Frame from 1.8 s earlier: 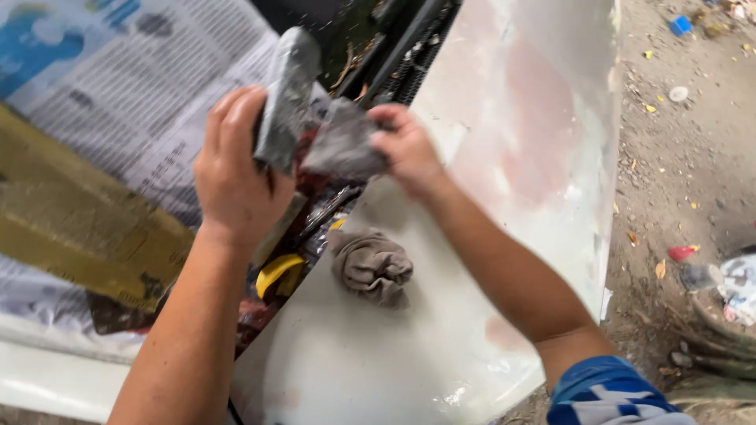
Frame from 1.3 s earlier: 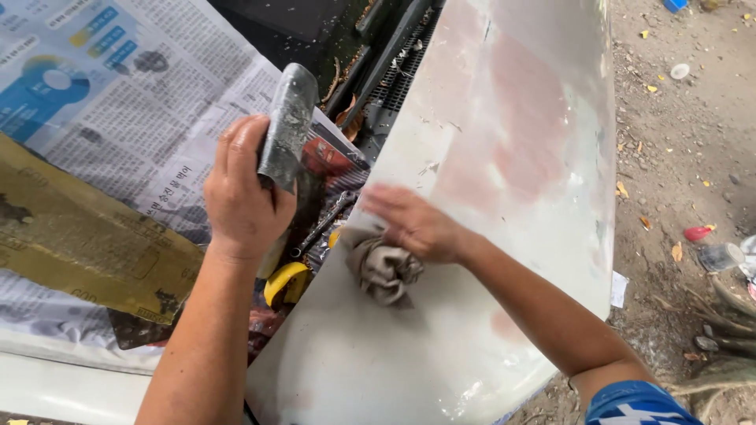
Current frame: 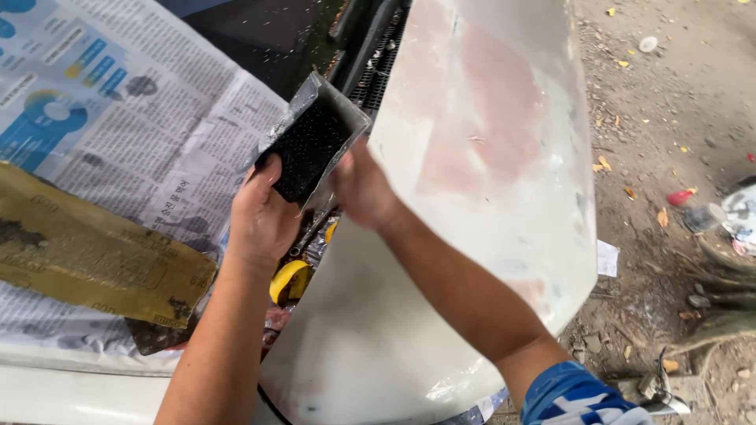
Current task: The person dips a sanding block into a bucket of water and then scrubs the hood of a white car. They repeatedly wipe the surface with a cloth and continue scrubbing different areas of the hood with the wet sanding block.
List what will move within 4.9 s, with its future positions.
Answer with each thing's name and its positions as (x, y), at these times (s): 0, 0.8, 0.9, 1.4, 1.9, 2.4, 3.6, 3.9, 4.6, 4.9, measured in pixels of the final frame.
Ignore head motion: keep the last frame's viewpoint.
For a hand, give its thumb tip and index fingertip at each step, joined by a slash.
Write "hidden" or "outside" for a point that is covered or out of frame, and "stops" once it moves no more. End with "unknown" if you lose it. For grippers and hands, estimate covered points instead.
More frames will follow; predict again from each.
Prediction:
sanding block wrapped in sandpaper: (312, 139) (410, 135) (386, 176) (381, 186) (400, 110) (404, 92) (413, 100) (388, 183) (413, 141) (440, 102)
crumpled beige cloth: hidden (326, 151) (327, 153) (333, 154) (344, 159) (350, 164) stops
left hand: (270, 164)/(282, 147) (350, 194)/(345, 154) (348, 190)/(343, 152) (345, 192)/(345, 157) (349, 200)/(357, 166) (350, 202)/(361, 174) (350, 204)/(357, 183) (346, 206)/(359, 181) (349, 207)/(363, 183) (351, 209)/(364, 185)
right hand: (362, 129)/(332, 118) (401, 162)/(416, 125) (390, 193)/(389, 163) (388, 195)/(382, 163) (396, 141)/(395, 117) (399, 109)/(401, 87) (406, 135)/(408, 108) (391, 200)/(386, 169) (411, 165)/(411, 138) (430, 132)/(431, 106)

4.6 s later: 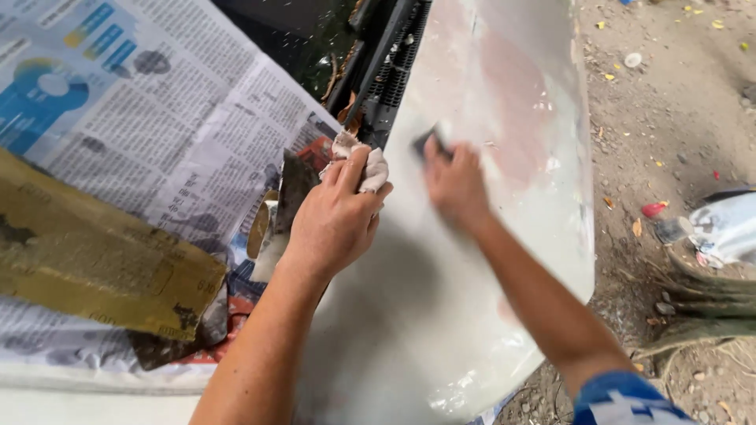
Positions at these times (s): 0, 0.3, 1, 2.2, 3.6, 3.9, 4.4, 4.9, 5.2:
sanding block wrapped in sandpaper: (431, 148) (459, 108) (434, 189) (418, 129) (402, 144) (425, 105) (404, 125) (404, 117) (414, 40)
crumpled beige cloth: (365, 165) (368, 169) (365, 169) (368, 179) (379, 182) (377, 184) (376, 185) (373, 178) (372, 175)
left hand: (371, 218)/(387, 193) (372, 220)/(388, 195) (370, 216)/(384, 193) (372, 222)/(382, 201) (383, 231)/(397, 211) (380, 232)/(392, 213) (379, 229)/(391, 212) (375, 225)/(383, 211) (376, 225)/(383, 218)
right hand: (427, 172)/(429, 144) (446, 139)/(448, 112) (441, 199)/(435, 171) (414, 146)/(419, 119) (403, 149)/(410, 120) (411, 122)/(421, 96) (405, 135)/(409, 106) (410, 115)/(405, 92) (413, 61)/(417, 39)

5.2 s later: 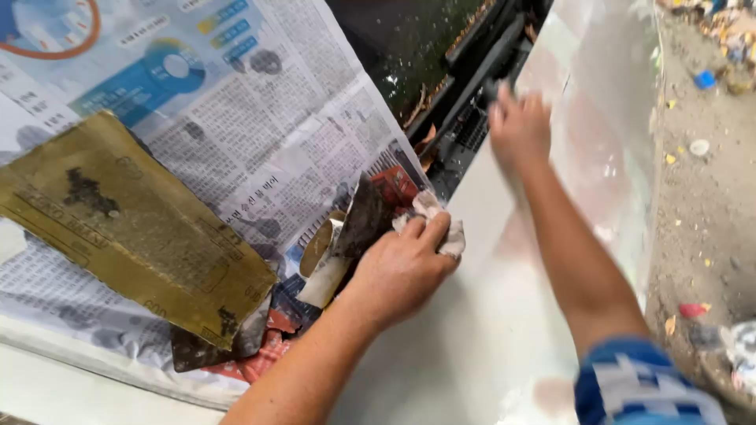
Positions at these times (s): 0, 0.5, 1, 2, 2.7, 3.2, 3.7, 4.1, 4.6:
sanding block wrapped in sandpaper: (499, 97) (482, 155) (471, 172) (513, 160) (509, 171) (487, 185) (553, 420) outside outside
crumpled beige cloth: (437, 227) (437, 239) (437, 231) (445, 234) (440, 236) (436, 226) (472, 273) (533, 423) outside
left hand: (431, 278)/(438, 272) (429, 280)/(436, 273) (430, 280)/(435, 274) (434, 277)/(440, 273) (429, 275)/(436, 270) (426, 273)/(445, 255) (465, 291)/(486, 258) outside/(521, 388) outside
right hand: (493, 116)/(501, 96) (477, 161)/(496, 136) (468, 187)/(488, 162) (501, 175)/(517, 163) (498, 181)/(518, 162) (482, 204)/(501, 178) outside/(566, 395) outside/(573, 422) outside

